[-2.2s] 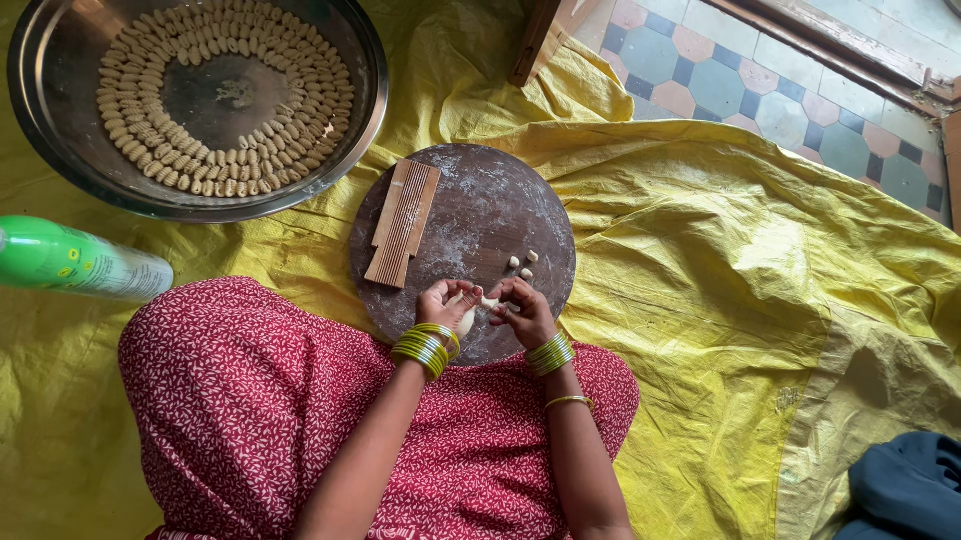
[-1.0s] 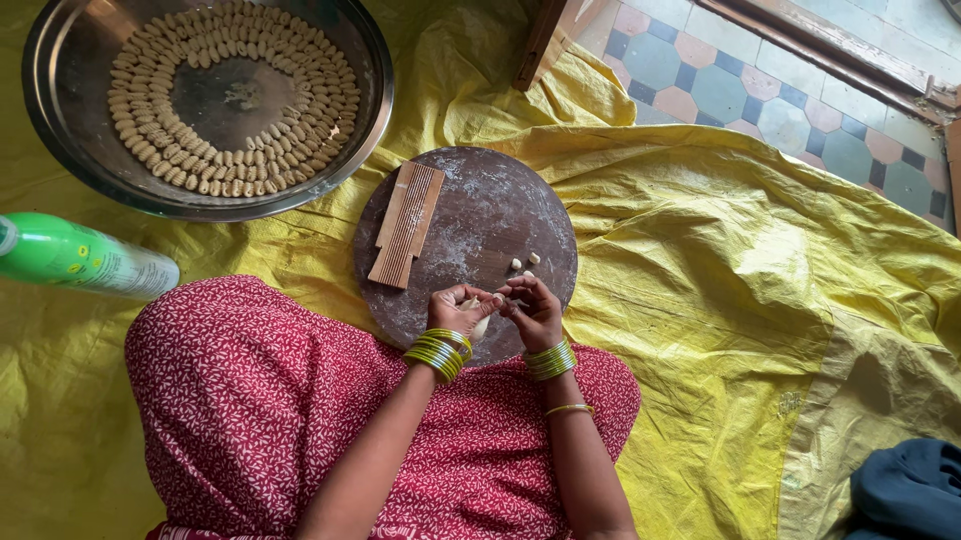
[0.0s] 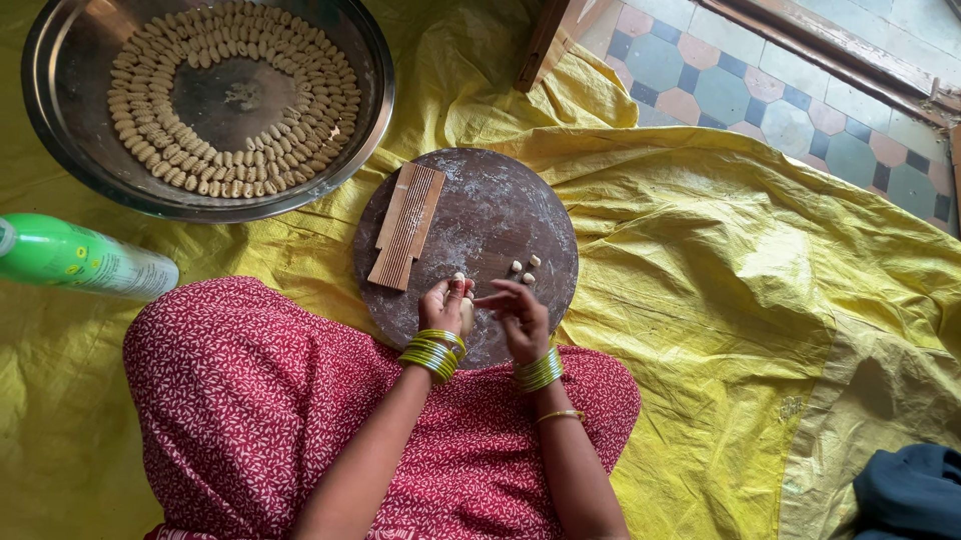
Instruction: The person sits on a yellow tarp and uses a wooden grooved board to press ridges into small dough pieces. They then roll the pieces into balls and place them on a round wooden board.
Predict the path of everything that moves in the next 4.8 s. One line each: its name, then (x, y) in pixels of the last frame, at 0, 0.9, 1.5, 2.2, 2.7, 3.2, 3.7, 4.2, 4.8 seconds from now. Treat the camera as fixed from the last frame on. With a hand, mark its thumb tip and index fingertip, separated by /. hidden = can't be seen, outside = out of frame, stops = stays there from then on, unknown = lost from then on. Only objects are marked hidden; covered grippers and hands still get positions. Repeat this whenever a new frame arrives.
large lump of pale dough: (466, 314) (470, 322) (472, 324) (472, 324) (472, 324) (470, 329) (475, 337) (477, 343) (469, 326)
small dough ball: (458, 278) (491, 302) (494, 305) (493, 308) (517, 287) (540, 268) stops
left hand: (462, 275)/(472, 281) (495, 307)/(487, 296) (490, 302)/(486, 303) (488, 303)/(480, 309) (488, 297)/(484, 303) (488, 298)/(485, 307) (459, 288)/(438, 261) (474, 290)/(439, 263) (493, 303)/(474, 291)
right hand: (497, 301)/(492, 278) (496, 310)/(496, 295) (496, 306)/(493, 293) (490, 311)/(488, 298) (545, 278)/(556, 259) (489, 311)/(489, 302) (486, 308)/(476, 304) (479, 322)/(479, 317) (546, 286)/(543, 276)

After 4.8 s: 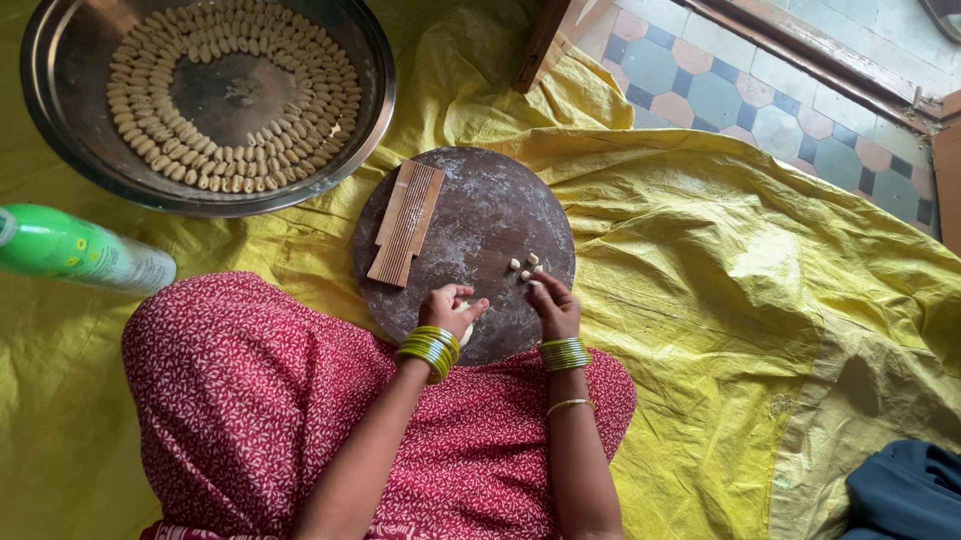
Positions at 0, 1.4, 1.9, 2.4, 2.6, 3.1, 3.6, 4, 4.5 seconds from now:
large lump of pale dough: (466, 326) (475, 330) (465, 315) (457, 310) (463, 313) (453, 307) (465, 318) (468, 318) (474, 325)
small dough ball: hidden (514, 295) (484, 301) (472, 291) (483, 305) (481, 303) (493, 303) stops
left hand: (489, 303)/(471, 291) (502, 311)/(475, 290) (489, 304)/(474, 303) (475, 293)/(466, 298) (481, 294)/(476, 299) (468, 303)/(457, 295) (492, 305)/(487, 298) (485, 298)/(482, 291) (490, 301)/(491, 293)
right hand: (542, 287)/(539, 277) (518, 293)/(525, 285) (499, 305)/(491, 294) (493, 302)/(494, 292) (482, 308)/(486, 289) (487, 307)/(485, 295) (501, 304)/(500, 297) (500, 302)/(495, 292) (493, 308)/(494, 293)

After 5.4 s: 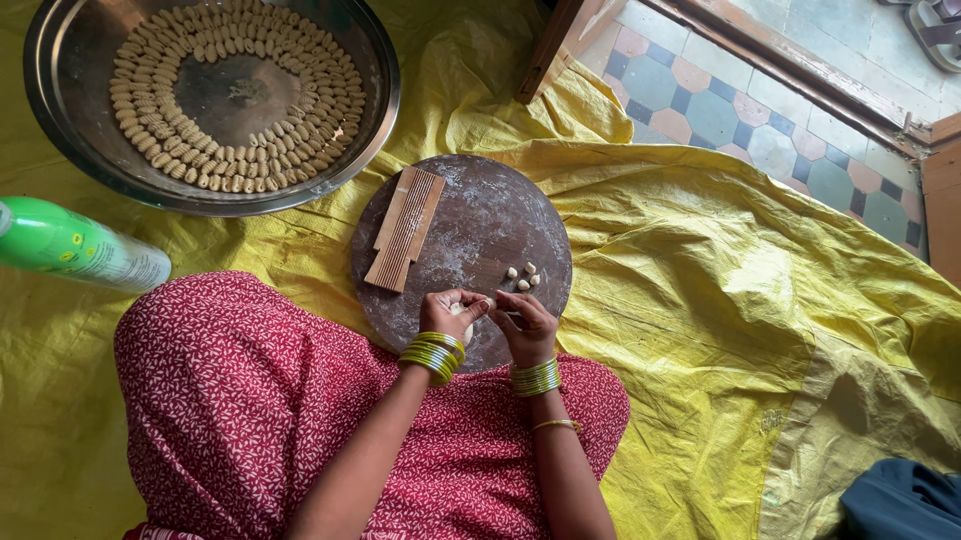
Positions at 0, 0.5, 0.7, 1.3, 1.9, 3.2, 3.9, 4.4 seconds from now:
large lump of pale dough: (464, 321) (469, 346) (471, 346) (474, 329) (473, 322) hidden (464, 333) (466, 333)
small dough ball: (491, 306) (496, 318) (498, 315) (507, 306) (500, 300) (486, 287) hidden hidden
right hand: (493, 311)/(498, 292) (495, 323)/(492, 303) (496, 319)/(496, 302) (508, 309)/(515, 307) (510, 309)/(512, 297) (511, 315)/(537, 270) (502, 320)/(505, 309) (494, 326)/(498, 308)

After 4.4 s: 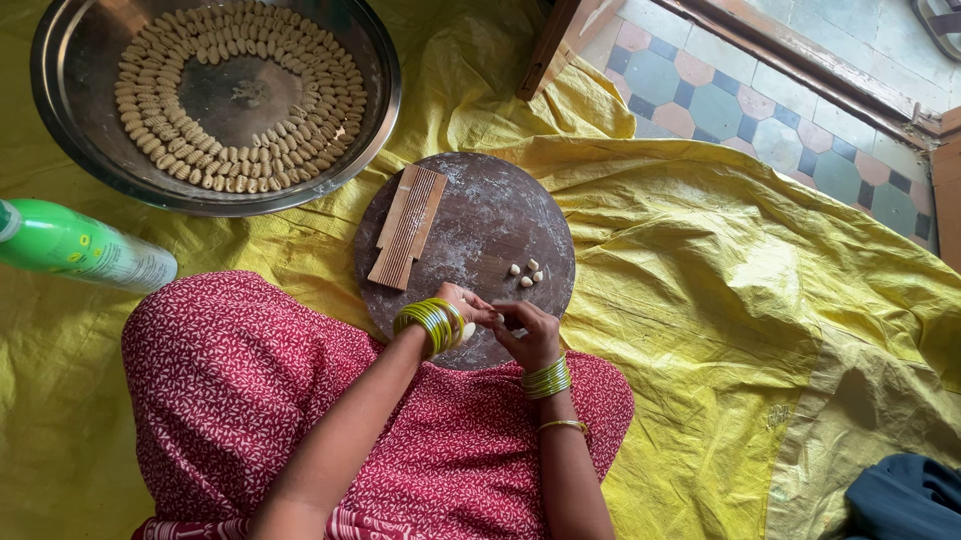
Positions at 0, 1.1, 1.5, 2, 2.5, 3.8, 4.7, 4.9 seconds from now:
large lump of pale dough: (467, 330) (446, 328) (445, 331) (480, 322) (478, 321) (468, 308) (473, 322) (471, 320)
left hand: (494, 317)/(488, 313) (465, 289)/(466, 294) (458, 292)/(459, 294) (503, 291)/(498, 295) (459, 269)/(462, 261) (494, 287)/(466, 276) (495, 297)/(490, 301) (488, 293)/(488, 300)
right hand: (494, 322)/(498, 304) (550, 287)/(545, 285) (540, 290)/(541, 278) (504, 304)/(504, 293) (506, 295)/(502, 286) (544, 291)/(544, 282) (499, 309)/(516, 274) (496, 307)/(511, 278)

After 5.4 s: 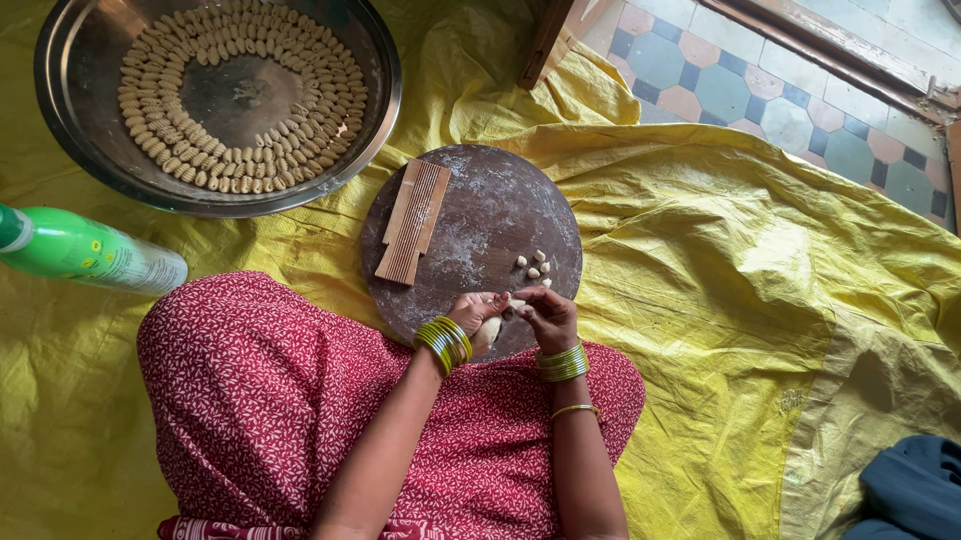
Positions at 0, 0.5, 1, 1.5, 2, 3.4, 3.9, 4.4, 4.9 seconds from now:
large lump of pale dough: (488, 328) (488, 309) (485, 304) (483, 303) (487, 306) (496, 321) (494, 322) (483, 336) (480, 323)
small dough ball: (517, 305) (522, 297) (513, 299) (507, 297) (519, 293) (498, 277) (500, 283) (502, 307) (504, 305)
left hand: (507, 293)/(511, 304) (514, 304)/(515, 293) (519, 310)/(507, 295) (504, 301)/(500, 279) (514, 301)/(509, 293) (502, 279)/(503, 278) (497, 285)/(501, 295) (496, 294)/(499, 309) (504, 301)/(498, 302)
right hand: (519, 307)/(520, 294) (529, 299)/(529, 286) (521, 299)/(518, 292) (513, 298)/(517, 286) (522, 300)/(523, 285) (509, 296)/(506, 280) (528, 298)/(538, 268) (504, 312)/(505, 300) (499, 309)/(504, 293)

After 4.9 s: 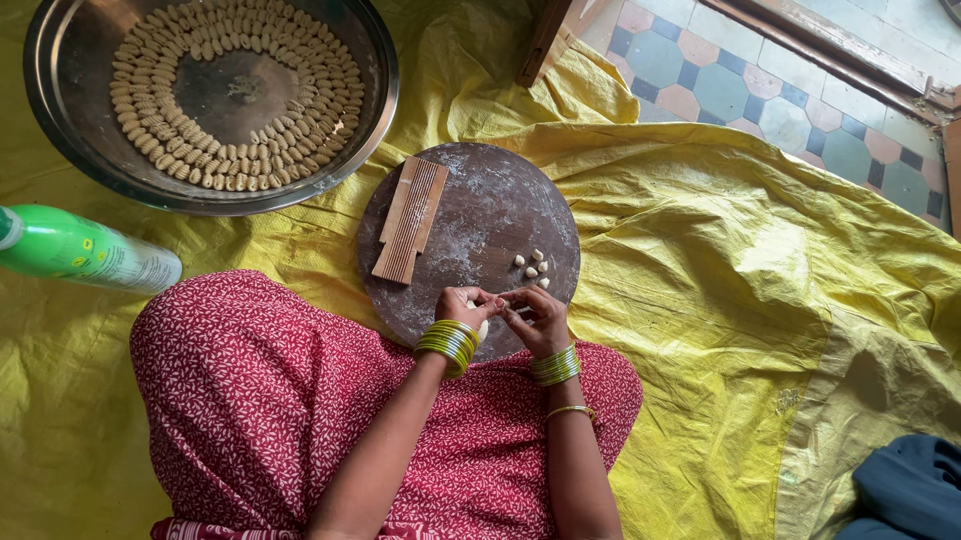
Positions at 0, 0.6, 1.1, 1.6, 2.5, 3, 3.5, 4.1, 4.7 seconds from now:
large lump of pale dough: (479, 322) (480, 322) (485, 328) (485, 331) (476, 317) (480, 308) (483, 300) (504, 303) (502, 305)
small dough ball: (503, 305) (502, 303) (506, 307) (506, 297) (507, 279) stops
left hand: (503, 300)/(496, 302) (501, 303)/(497, 303) (502, 302)/(496, 306) (509, 308)/(505, 309) (455, 266)/(470, 268) (486, 285)/(457, 261) (509, 304)/(487, 291) (516, 311)/(510, 300) (506, 306)/(508, 296)
right hand: (498, 309)/(503, 293) (510, 304)/(506, 300) (507, 309)/(504, 298) (529, 291)/(532, 299) (521, 291)/(519, 284) (486, 316)/(490, 302) (501, 298)/(502, 285) (527, 287)/(525, 281) (523, 302)/(515, 288)

